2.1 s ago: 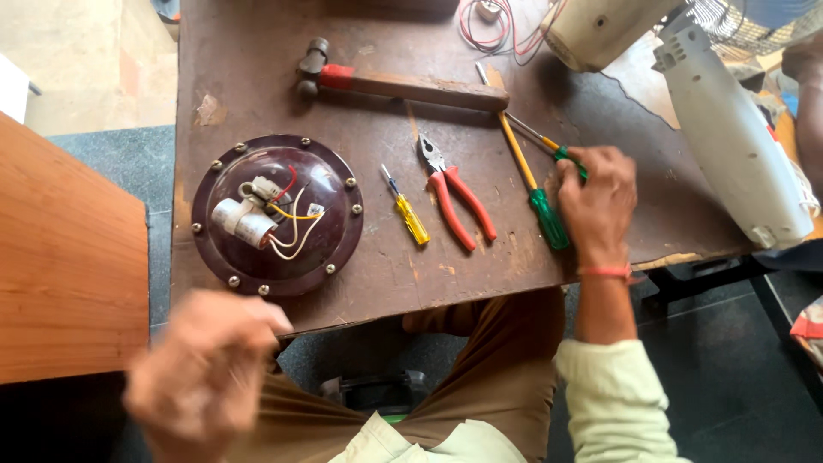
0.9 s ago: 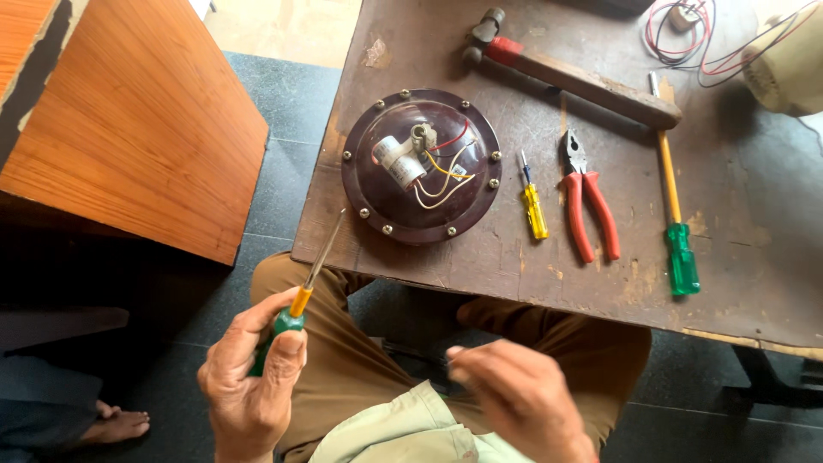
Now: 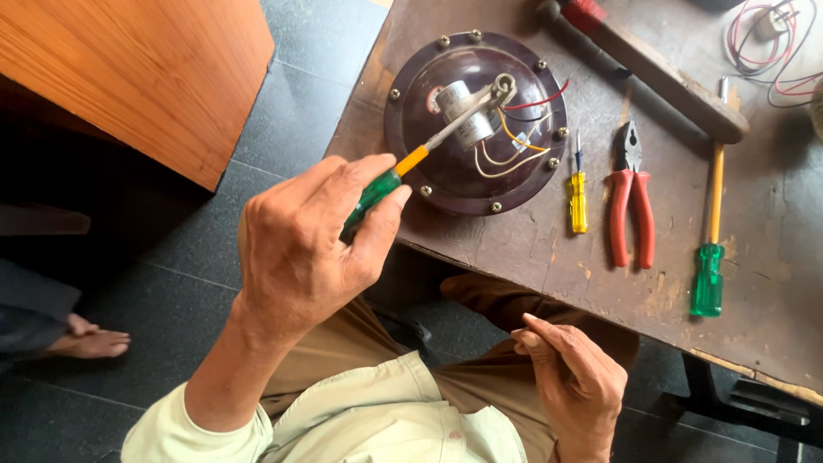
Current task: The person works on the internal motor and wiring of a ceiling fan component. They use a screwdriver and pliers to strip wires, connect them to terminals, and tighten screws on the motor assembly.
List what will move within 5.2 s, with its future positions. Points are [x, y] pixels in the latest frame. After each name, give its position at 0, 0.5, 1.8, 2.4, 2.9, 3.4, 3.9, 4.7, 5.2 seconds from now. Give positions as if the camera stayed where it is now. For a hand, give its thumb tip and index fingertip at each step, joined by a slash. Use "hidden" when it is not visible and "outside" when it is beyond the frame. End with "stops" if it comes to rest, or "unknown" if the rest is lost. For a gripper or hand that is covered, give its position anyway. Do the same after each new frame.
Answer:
short green-handled screwdriver: [399, 170] [429, 138] [447, 136] [454, 123] [454, 120] [479, 112] [473, 117] [492, 100] [495, 90]
maroon ceiling fan motor with capacitor and wires: [477, 125] [477, 125] [486, 126] [487, 119] [469, 128] [489, 129] [488, 135] [507, 119] [518, 110]
left hand: [399, 192]/[385, 160] [423, 167]/[403, 127] [418, 168]/[417, 163] [415, 156]/[415, 145] [403, 155]/[408, 137] [418, 145]/[422, 122] [426, 149]/[426, 129] [446, 129]/[449, 114] [446, 127]/[437, 118]
right hand: [524, 333]/[530, 313] [511, 333]/[514, 314] [501, 339]/[510, 318] [502, 341]/[509, 320] [502, 346]/[509, 323] [504, 349]/[511, 328] [516, 354]/[525, 332] [506, 364]/[513, 341] [502, 358]/[510, 340]

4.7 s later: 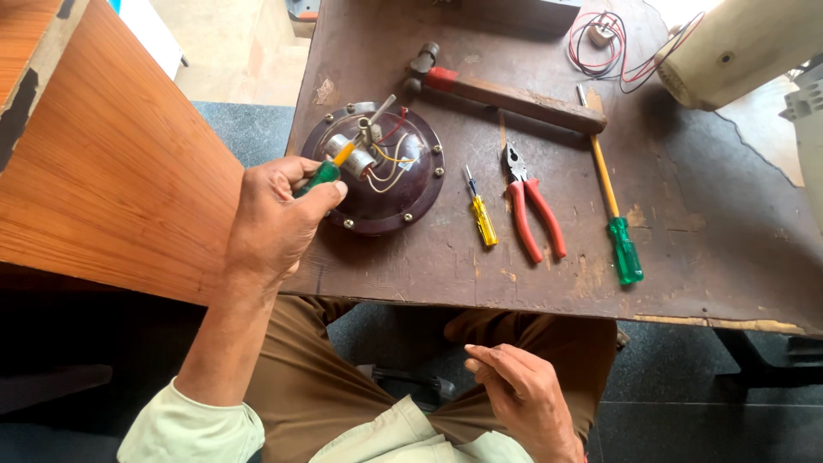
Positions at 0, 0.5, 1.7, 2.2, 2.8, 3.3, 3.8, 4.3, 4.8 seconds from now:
short green-handled screwdriver: [338, 159] [337, 156] [311, 177] [417, 333] [644, 244] [629, 189] [633, 205] stops
left hand: [338, 187]/[342, 176] [340, 186]/[334, 181] [313, 202]/[302, 191] [414, 365]/[417, 345] [406, 328]/[404, 307] [330, 248]/[324, 230] [379, 145]/[371, 116] [373, 142]/[369, 112] [376, 152]/[373, 118]
right hand: [468, 368]/[468, 345] [461, 362]/[461, 343] [499, 304]/[499, 283] [418, 357]/[407, 321] [647, 233]/[651, 227] [629, 190]/[634, 191] [432, 151]/[436, 129] [406, 155]/[411, 137] [401, 151]/[398, 138]

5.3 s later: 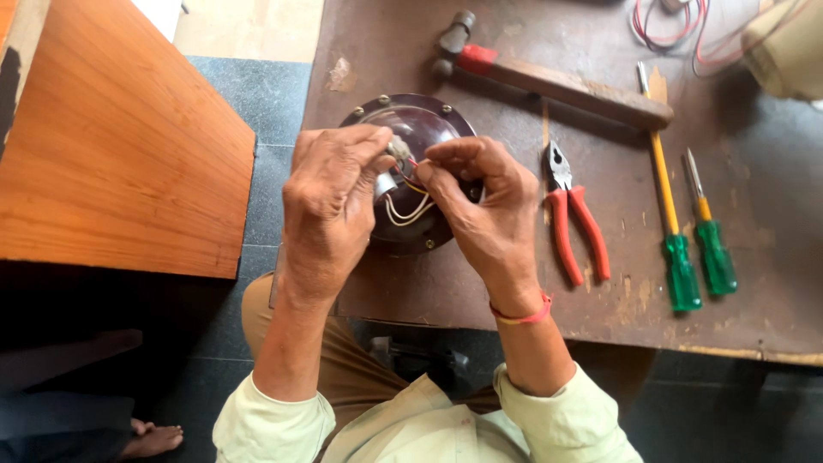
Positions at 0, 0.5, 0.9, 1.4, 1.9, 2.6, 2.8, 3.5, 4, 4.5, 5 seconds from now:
maroon ceiling fan motor with capacitor and wires: [405, 174] [408, 174] [403, 174] [405, 171] [418, 171] [423, 170] [419, 174] [416, 172] [415, 172] [408, 176] [405, 177]
left hand: [389, 162]/[389, 132] [389, 163]/[389, 132] [394, 162]/[387, 134] [393, 197]/[424, 153] [396, 194]/[446, 140] [409, 164]/[408, 111] [399, 161]/[399, 126] [397, 163]/[397, 133] stops
right hand: [423, 168]/[433, 155] [425, 159]/[431, 150] [423, 158]/[429, 150] [424, 185]/[438, 169] [418, 190]/[429, 178] [438, 165]/[449, 152] [433, 163]/[448, 152] [426, 157]/[441, 147] [427, 157]/[442, 143] [426, 156]/[441, 152] [420, 162]/[442, 159]

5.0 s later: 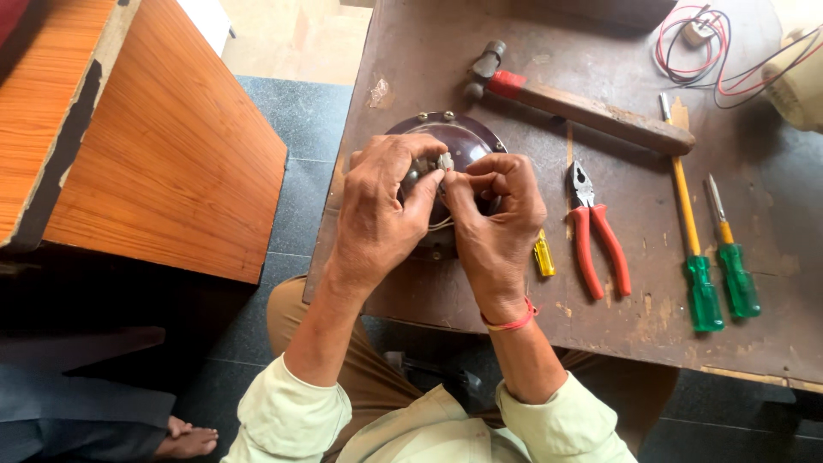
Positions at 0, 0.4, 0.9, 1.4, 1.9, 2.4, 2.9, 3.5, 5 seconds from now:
maroon ceiling fan motor with capacitor and wires: [438, 186] [440, 185] [447, 187] [456, 181] [466, 170] [462, 169] [464, 174] [460, 176] [444, 186]
small yellow tester screwdriver: [541, 250] [541, 250] [541, 250] [538, 228] [517, 194] [515, 182] [510, 185] [527, 182] [502, 179]
left hand: [437, 174]/[437, 148] [433, 168]/[446, 137] [435, 187]/[442, 128] [441, 175]/[449, 128] [440, 166]/[445, 123] [439, 170]/[442, 127] [441, 174]/[446, 138] [443, 157]/[449, 107] [446, 151]/[451, 104]
right hand: [453, 174]/[474, 171] [447, 176]/[470, 170] [527, 213]/[536, 205] [541, 239]/[552, 217] [512, 205]/[526, 190] [511, 193]/[523, 180] [501, 185]/[509, 180] [503, 170]/[512, 162] [488, 183]/[493, 159]

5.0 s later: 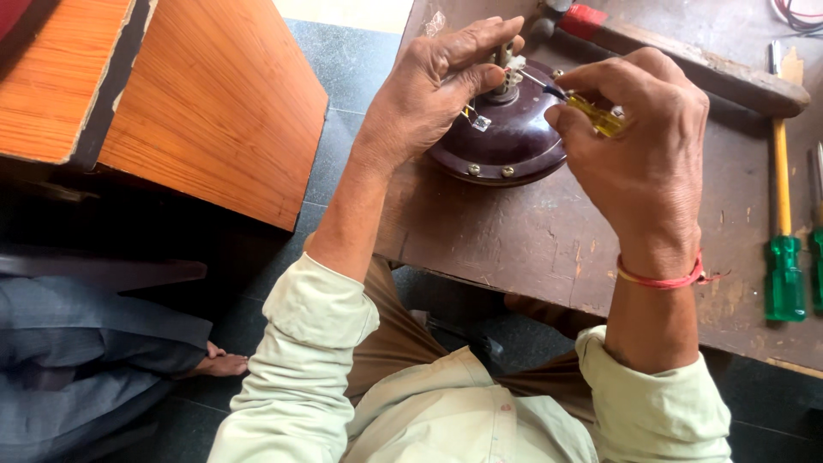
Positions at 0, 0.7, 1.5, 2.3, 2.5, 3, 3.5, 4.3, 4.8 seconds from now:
maroon ceiling fan motor with capacitor and wires: [499, 122] [504, 124] [499, 132] [467, 131] [467, 131] [479, 132] [496, 137] [489, 132] [485, 127]
small yellow tester screwdriver: [576, 103] [582, 108] [559, 106] [539, 106] [539, 106] [558, 101] [563, 107] [551, 91] [560, 101]
left hand: [506, 81]/[519, 24] [498, 88]/[498, 70] [491, 87]/[486, 85] [462, 94]/[459, 86] [461, 98]/[459, 85] [475, 93]/[467, 76] [493, 96]/[487, 92] [482, 89]/[477, 83] [479, 91]/[477, 82]
right hand: [555, 113]/[566, 81] [566, 110]/[577, 97] [555, 118]/[567, 113] [541, 125]/[553, 100] [533, 125]/[560, 106] [554, 121]/[578, 102] [571, 111]/[581, 103] [573, 105]/[555, 76] [554, 112]/[571, 97]

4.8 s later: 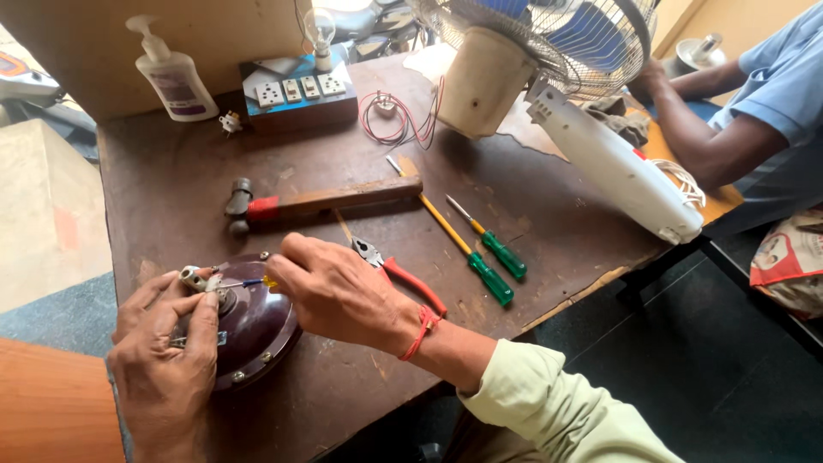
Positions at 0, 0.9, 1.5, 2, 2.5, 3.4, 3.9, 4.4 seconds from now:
maroon ceiling fan motor with capacitor and wires: [235, 322] [243, 326] [260, 316] [250, 331] [255, 330] [249, 340] [242, 349] [237, 352]
small yellow tester screwdriver: [269, 280] [273, 281] [282, 275] [365, 280] [366, 291] hidden hidden hidden
left hand: [212, 300]/[206, 295] [222, 302]/[221, 294] [236, 294]/[234, 290] [198, 345]/[190, 313] [220, 366]/[212, 350] [221, 359]/[218, 346] [208, 349]/[201, 337] [191, 327]/[178, 319]
right hand: [272, 288]/[274, 275] [290, 284]/[291, 283] [288, 280]/[294, 276] [357, 285]/[363, 274] [363, 299]/[368, 287] [226, 318]/[217, 313] [216, 321]/[217, 305] [217, 327]/[211, 313]

